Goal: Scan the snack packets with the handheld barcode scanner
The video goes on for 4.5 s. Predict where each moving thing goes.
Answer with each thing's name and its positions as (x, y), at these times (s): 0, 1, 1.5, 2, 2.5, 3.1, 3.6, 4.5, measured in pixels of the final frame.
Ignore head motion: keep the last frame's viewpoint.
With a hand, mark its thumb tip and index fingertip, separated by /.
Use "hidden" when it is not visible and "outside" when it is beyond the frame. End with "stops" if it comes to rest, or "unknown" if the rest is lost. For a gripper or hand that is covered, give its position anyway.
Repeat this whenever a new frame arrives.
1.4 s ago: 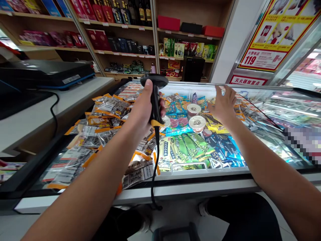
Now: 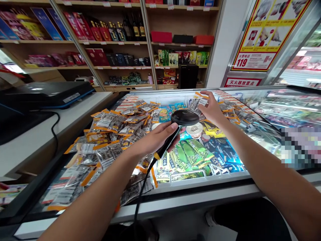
black handheld barcode scanner: (175, 131) (138, 109) (143, 111) (142, 112) (151, 115) (162, 122) (164, 122) (157, 119)
orange-edged clear snack packet: hidden (144, 146) (154, 146) (179, 137) (188, 131) (190, 113) (193, 111) hidden
orange-edged clear snack packet: hidden hidden (141, 168) (195, 132) (195, 132) (195, 132) (195, 132) (176, 127)
left hand: (180, 124)/(180, 135) (129, 92)/(143, 107) (136, 94)/(148, 108) (137, 94)/(146, 109) (150, 99)/(157, 110) (163, 106)/(167, 122) (159, 104)/(170, 122) (156, 102)/(163, 118)
right hand: (199, 106)/(200, 94) (151, 154)/(157, 145) (159, 152)/(158, 140) (176, 133)/(174, 131) (181, 133)/(181, 123) (188, 109)/(189, 105) (193, 106)/(195, 98) (180, 125)/(178, 117)

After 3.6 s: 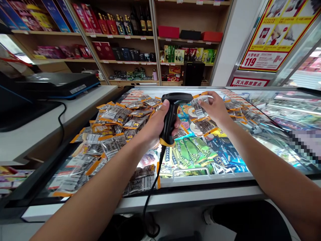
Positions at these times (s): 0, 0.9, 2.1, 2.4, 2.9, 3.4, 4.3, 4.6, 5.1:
black handheld barcode scanner: (172, 115) (165, 112) (176, 125) (163, 108) (145, 100) (150, 103) (165, 115) (132, 94) (72, 83)
orange-edged clear snack packet: (205, 126) (184, 120) (207, 112) hidden hidden hidden hidden hidden hidden
orange-edged clear snack packet: (140, 179) (140, 179) (140, 179) (140, 179) (141, 180) (171, 124) (202, 109) hidden hidden
left hand: (168, 96)/(178, 115) (165, 93)/(170, 111) (183, 121)/(174, 134) (162, 92)/(171, 110) (137, 83)/(151, 99) (148, 85)/(158, 101) (169, 106)/(166, 120) (123, 73)/(139, 93) (40, 66)/(91, 86)
right hand: (200, 102)/(203, 94) (186, 121)/(183, 113) (210, 108)/(206, 96) (221, 100)/(229, 89) (154, 184)/(152, 159) (179, 130)/(178, 126) (208, 100)/(207, 105) (206, 102)/(211, 92) (137, 101)/(144, 97)

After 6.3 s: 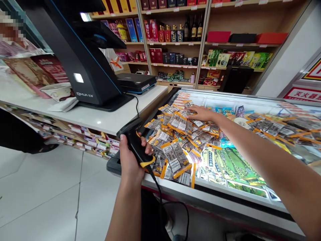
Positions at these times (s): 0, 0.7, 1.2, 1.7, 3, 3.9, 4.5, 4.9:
black handheld barcode scanner: (134, 141) (133, 144) (133, 143) (128, 148) (271, 191) (298, 207) (295, 205) (303, 212)
orange-edged clear snack packet: (176, 157) (176, 157) (176, 157) (170, 169) (294, 138) (286, 142) (271, 136) hidden
left hand: (123, 133)/(141, 135) (121, 141)/(139, 141) (118, 141)/(138, 141) (115, 146)/(134, 146) (272, 188)/(268, 186) (303, 208)/(302, 216) (299, 205)/(297, 210) (313, 219)/(293, 226)
right hand: (187, 118)/(185, 109) (199, 135)/(196, 122) (237, 139)/(223, 128) (185, 211)/(174, 195) outside/(302, 117) outside/(296, 132) (297, 136)/(296, 127) (248, 138)/(251, 134)

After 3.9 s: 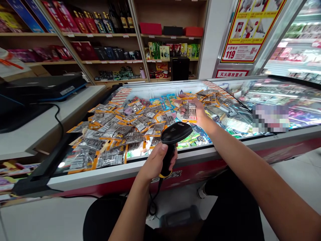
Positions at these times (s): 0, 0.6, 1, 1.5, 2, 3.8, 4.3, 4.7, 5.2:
black handheld barcode scanner: (171, 145) (170, 145) (174, 147) (170, 141) (166, 141) (168, 141) (169, 141) (170, 141) (160, 138)
orange-edged clear snack packet: hidden hidden (167, 117) (181, 101) (180, 101) hidden hidden hidden hidden
orange-edged clear snack packet: hidden hidden hidden hidden hidden hidden (155, 110) (165, 104) (177, 105)
left hand: (166, 144)/(178, 150) (165, 143)/(177, 148) (172, 147)/(175, 158) (167, 141)/(173, 149) (162, 141)/(172, 144) (167, 142)/(171, 150) (167, 141)/(171, 149) (167, 141)/(173, 149) (152, 139)/(168, 138)
right hand: (190, 98)/(183, 101) (188, 104)/(191, 98) (164, 115)/(170, 112) (176, 99)/(182, 99) (175, 98)/(183, 99) unknown

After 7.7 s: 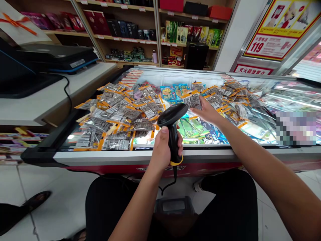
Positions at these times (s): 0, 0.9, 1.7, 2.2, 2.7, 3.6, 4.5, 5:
black handheld barcode scanner: (173, 129) (171, 132) (154, 122) (167, 124) (182, 138) (169, 130) (170, 113) (144, 106)
orange-edged clear snack packet: hidden (152, 108) (190, 96) (193, 99) hidden hidden hidden hidden
orange-edged clear snack packet: hidden hidden hidden hidden (156, 108) (177, 100) (198, 94) hidden
left hand: (164, 126)/(180, 131) (160, 135)/(179, 134) (143, 115)/(163, 122) (158, 116)/(176, 125) (180, 136)/(181, 146) (162, 126)/(175, 134) (164, 107)/(177, 119) (123, 98)/(155, 105)
right hand: (190, 108)/(193, 96) (159, 117)/(152, 105) (186, 106)/(190, 99) (190, 108)/(193, 101) (208, 96)/(215, 88) (181, 99)/(185, 99) (201, 88)/(202, 87) (181, 106)/(183, 104)

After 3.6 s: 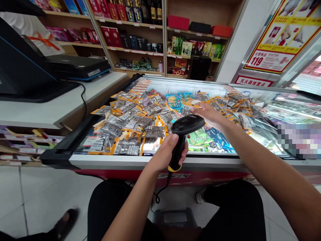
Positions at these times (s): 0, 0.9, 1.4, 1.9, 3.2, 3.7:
black handheld barcode scanner: (182, 137) (182, 122) (160, 115) (163, 117) (159, 116) (162, 118)
orange-edged clear snack packet: (188, 110) (207, 105) hidden hidden hidden hidden
orange-edged clear snack packet: hidden hidden (176, 116) (192, 115) hidden hidden
orange-edged clear snack packet: hidden hidden hidden hidden (173, 112) (189, 100)
left hand: (177, 134)/(186, 142) (178, 116)/(188, 127) (145, 108)/(169, 114) (150, 111)/(172, 116) (145, 108)/(167, 115) (152, 109)/(171, 117)
right hand: (190, 109)/(194, 109) (209, 99)/(209, 98) (190, 115)/(191, 113) (191, 115)/(194, 114) (177, 115)/(174, 106) (187, 104)/(190, 103)

